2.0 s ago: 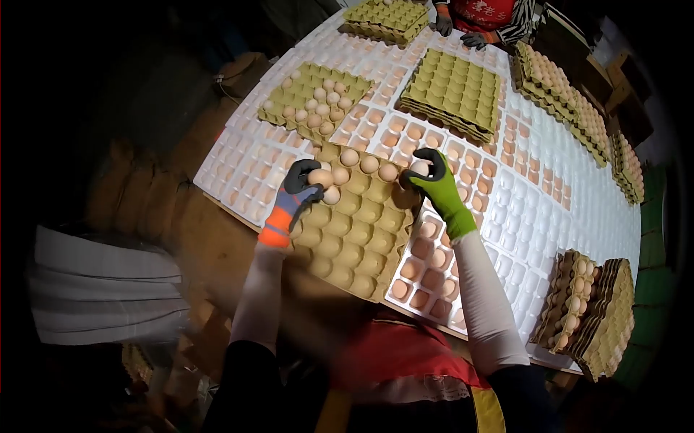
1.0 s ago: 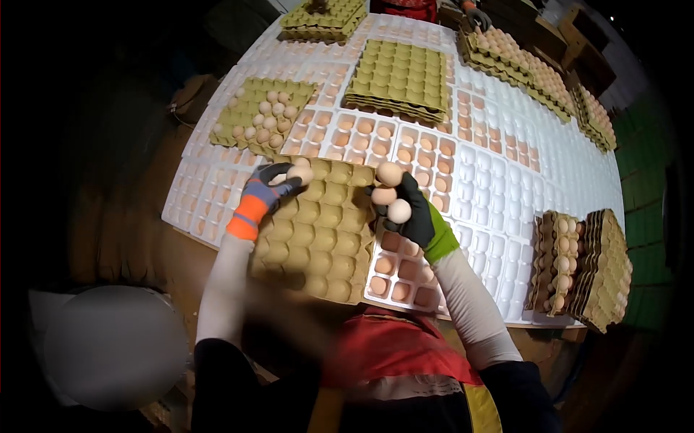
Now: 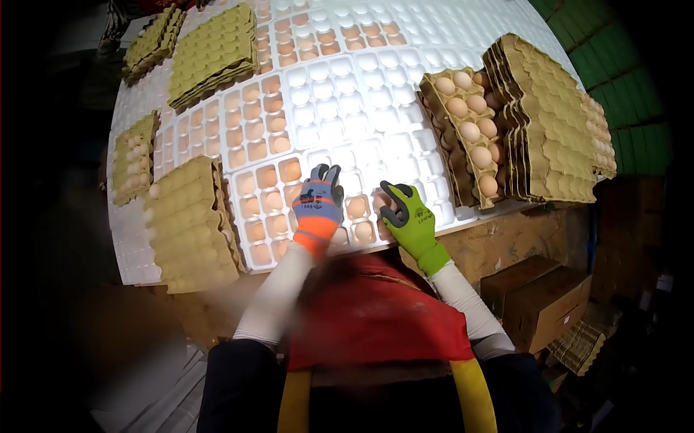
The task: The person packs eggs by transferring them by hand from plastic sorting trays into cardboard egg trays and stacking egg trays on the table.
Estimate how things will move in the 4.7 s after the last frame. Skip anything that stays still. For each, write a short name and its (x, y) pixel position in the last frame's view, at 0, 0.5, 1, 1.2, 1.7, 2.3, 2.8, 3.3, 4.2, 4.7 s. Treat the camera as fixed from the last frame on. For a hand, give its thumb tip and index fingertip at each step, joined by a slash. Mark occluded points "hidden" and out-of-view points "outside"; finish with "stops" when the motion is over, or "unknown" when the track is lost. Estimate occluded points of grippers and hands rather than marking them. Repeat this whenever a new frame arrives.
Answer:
cardboard egg tray: (193, 225) (193, 225) (193, 225) (193, 225) (193, 225) (193, 225) (193, 225) (196, 161) (557, 111) (558, 117)
handful of eggs: hidden (146, 226) (142, 238) (138, 232) (132, 240) (312, 164) hidden hidden hidden hidden
handful of eggs: hidden (150, 194) (148, 189) (145, 188) (140, 203) (340, 160) hidden hidden hidden hidden
left hand: (340, 190)/(340, 170) (337, 204)/(338, 179) (150, 229)/(137, 225) (128, 239)/(134, 228) (131, 247)/(129, 235) (312, 170)/(308, 153) (165, 233)/(156, 226) (159, 218)/(153, 207) (204, 237)/(195, 222) (197, 281)/(185, 267)
right hand: (385, 210)/(385, 186) (362, 169)/(361, 153) (149, 199)/(141, 184) (146, 198)/(140, 183) (131, 196)/(136, 205) (342, 162)/(350, 147) (308, 163)/(304, 150) (242, 196)/(267, 145) (519, 162)/(524, 125) (220, 267)/(217, 246)

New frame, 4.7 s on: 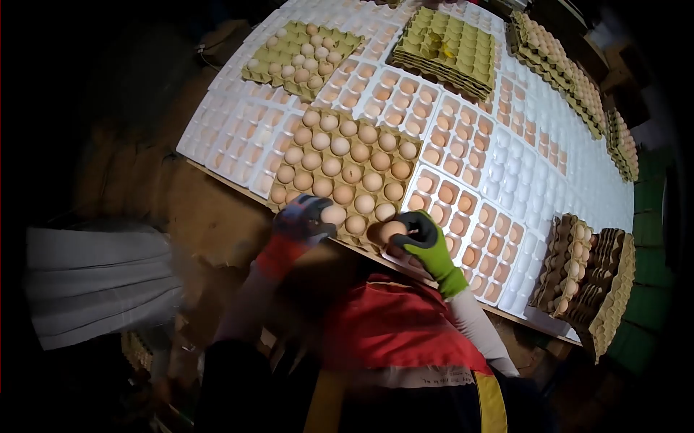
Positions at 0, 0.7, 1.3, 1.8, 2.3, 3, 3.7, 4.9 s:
light brown egg: (333, 215) (347, 163) (272, 53) hidden hidden hidden hidden hidden
handful of eggs: (393, 231) (426, 211) (423, 218) (397, 197) (372, 204) (486, 280) (524, 317) hidden
handful of eggs: hidden hidden hidden (343, 185) (337, 212) (445, 233) (528, 284) hidden
left hand: (328, 228)/(328, 206) (349, 164)/(349, 153) (284, 50)/(275, 51) (342, 198)/(348, 185) (339, 219)/(346, 201) (445, 225)/(446, 224) (523, 290)/(530, 279) (420, 219)/(427, 198)
right hand: (392, 241)/(397, 220) (435, 209)/(428, 187) (433, 209)/(425, 197) (388, 214)/(386, 195) (362, 209)/(364, 196) (499, 279)/(486, 272) (519, 310)/(531, 305) (529, 279)/(534, 268)

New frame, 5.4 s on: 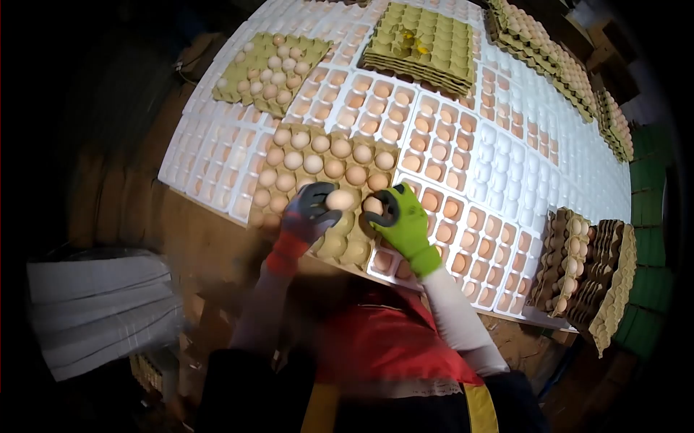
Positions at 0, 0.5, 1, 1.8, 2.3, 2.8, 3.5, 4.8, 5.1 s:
handful of eggs: (339, 200) (340, 171) (363, 149) (442, 191) (481, 174) hidden hidden hidden hidden
handful of eggs: (373, 206) (399, 191) (390, 159) (476, 226) (521, 209) hidden hidden hidden hidden
handful of eggs: hidden hidden hidden hidden hidden hidden (243, 228) (248, 187) (252, 194)
handful of eggs: hidden hidden hidden hidden hidden hidden (287, 230) (328, 200) (418, 207)
left hand: (340, 215)/(338, 191) (348, 180)/(350, 158) (356, 164)/(362, 145) (443, 194)/(444, 182) (488, 179)/(493, 168) (492, 185)/(497, 164) (236, 237)/(237, 228) (258, 204)/(260, 186) (251, 204)/(253, 184)
right hand: (372, 216)/(381, 195) (395, 193)/(396, 173) (395, 166)/(397, 149) (487, 223)/(476, 217) (520, 206)/(525, 191) (521, 186)/(522, 176) (294, 228)/(297, 215) (334, 215)/(324, 178) (433, 207)/(418, 191)

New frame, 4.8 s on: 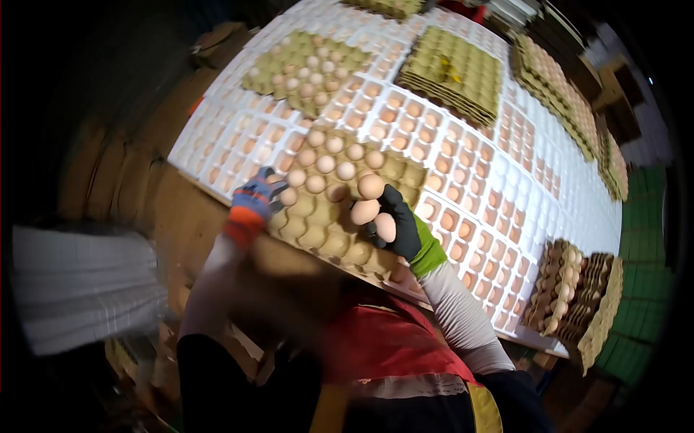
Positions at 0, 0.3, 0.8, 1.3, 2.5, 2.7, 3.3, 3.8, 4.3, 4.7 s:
handful of eggs: (275, 184) (279, 191) (507, 177) hidden hidden hidden hidden hidden hidden hidden
handful of eggs: (372, 209) (446, 225) (527, 194) hidden hidden hidden hidden hidden hidden hidden
handful of eggs: hidden hidden hidden hidden (310, 180) (302, 172) (398, 147) (546, 193) (553, 203) hidden
handful of eggs: hidden hidden hidden hidden (356, 161) (407, 146) (488, 211) (544, 225) hidden hidden
left hand: (283, 203)/(288, 185) (277, 202)/(283, 181) (505, 184)/(507, 172) (525, 176)/(527, 166) (306, 188)/(313, 171) (312, 178)/(311, 157) (400, 155)/(399, 151) (543, 197)/(545, 187) (554, 211)/(559, 204) (550, 192)/(555, 184)
right hand: (380, 225)/(367, 187) (461, 227)/(447, 211) (524, 197)/(527, 190) (536, 182)/(536, 175) (362, 166)/(364, 147) (402, 152)/(399, 131) (504, 206)/(484, 202) (543, 223)/(550, 216) (540, 240)/(546, 232) (547, 244)/(550, 237)

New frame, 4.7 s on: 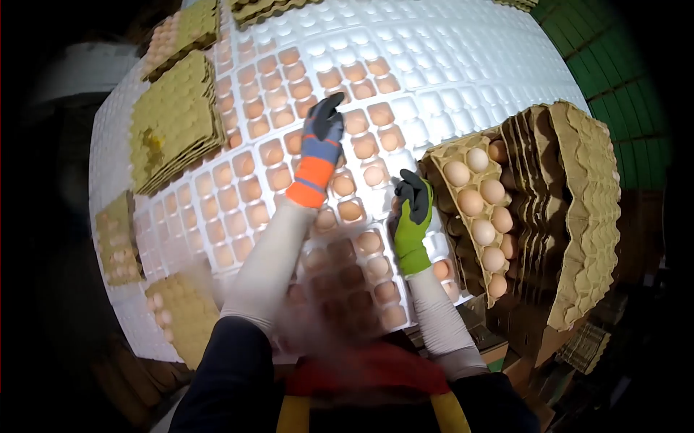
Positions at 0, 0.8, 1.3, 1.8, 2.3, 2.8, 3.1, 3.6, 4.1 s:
handful of eggs: hidden (154, 316) (158, 293) (292, 287) (407, 223) (398, 169) hidden hidden hidden
handful of eggs: hidden (159, 331) (151, 311) (140, 311) (150, 303) (244, 195) (407, 106) (430, 96) hidden
left hand: (340, 123)/(341, 101) (172, 341)/(164, 329) (163, 326)/(155, 313) (145, 313)/(135, 300) (153, 312)/(147, 295) (235, 208)/(233, 184) (405, 116)/(399, 97) (450, 101)/(450, 82) (294, 132)/(299, 117)
right hand: (400, 192)/(399, 174) (166, 331)/(158, 319) (160, 299)/(152, 290) (285, 285)/(280, 264) (407, 219)/(411, 206) (386, 187)/(389, 160) (397, 235)/(401, 212) (416, 250)/(423, 233) (375, 263)/(369, 249)

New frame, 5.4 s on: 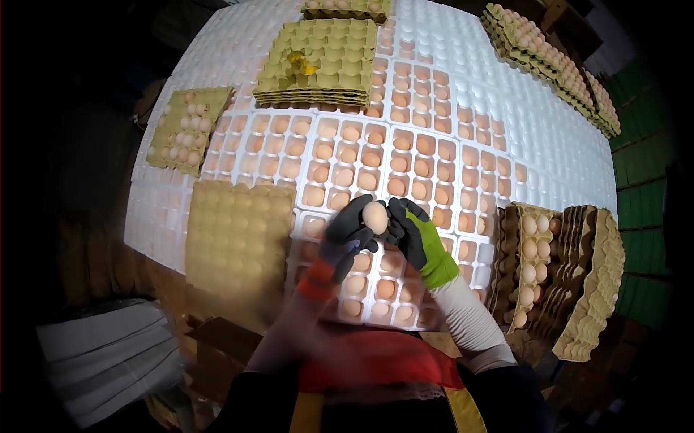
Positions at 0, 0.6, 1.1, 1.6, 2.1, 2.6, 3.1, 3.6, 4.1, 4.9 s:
cardboard egg tray: (239, 244) (239, 244) (239, 244) (230, 240) (228, 233) (590, 232) (594, 297) (582, 285) (583, 280) (560, 384)
stack of empty cardboard egg trays: (578, 279) (578, 279) (578, 279) (578, 279) (578, 279) (578, 279) (578, 279) (583, 295) (561, 267) (555, 383)
light brown egg: (375, 216) (340, 224) (378, 220) (402, 211) hidden hidden hidden hidden hidden hidden
left hand: (374, 236)/(370, 202) (315, 228)/(322, 201) (174, 234)/(170, 219) (190, 249)/(186, 237) (184, 239)/(185, 230) (448, 314)/(453, 243) (592, 326)/(607, 295) (581, 327)/(600, 299) (555, 291)/(553, 265) (569, 389)/(577, 367)
right hand: (389, 211)/(382, 210) (344, 224)/(339, 209) (367, 230)/(383, 211) (385, 219)/(401, 208) (273, 263)/(292, 264) (576, 358)/(566, 361) (585, 371)/(585, 369) (593, 344)/(594, 342) (594, 320)/(592, 305) (525, 421)/(526, 417)

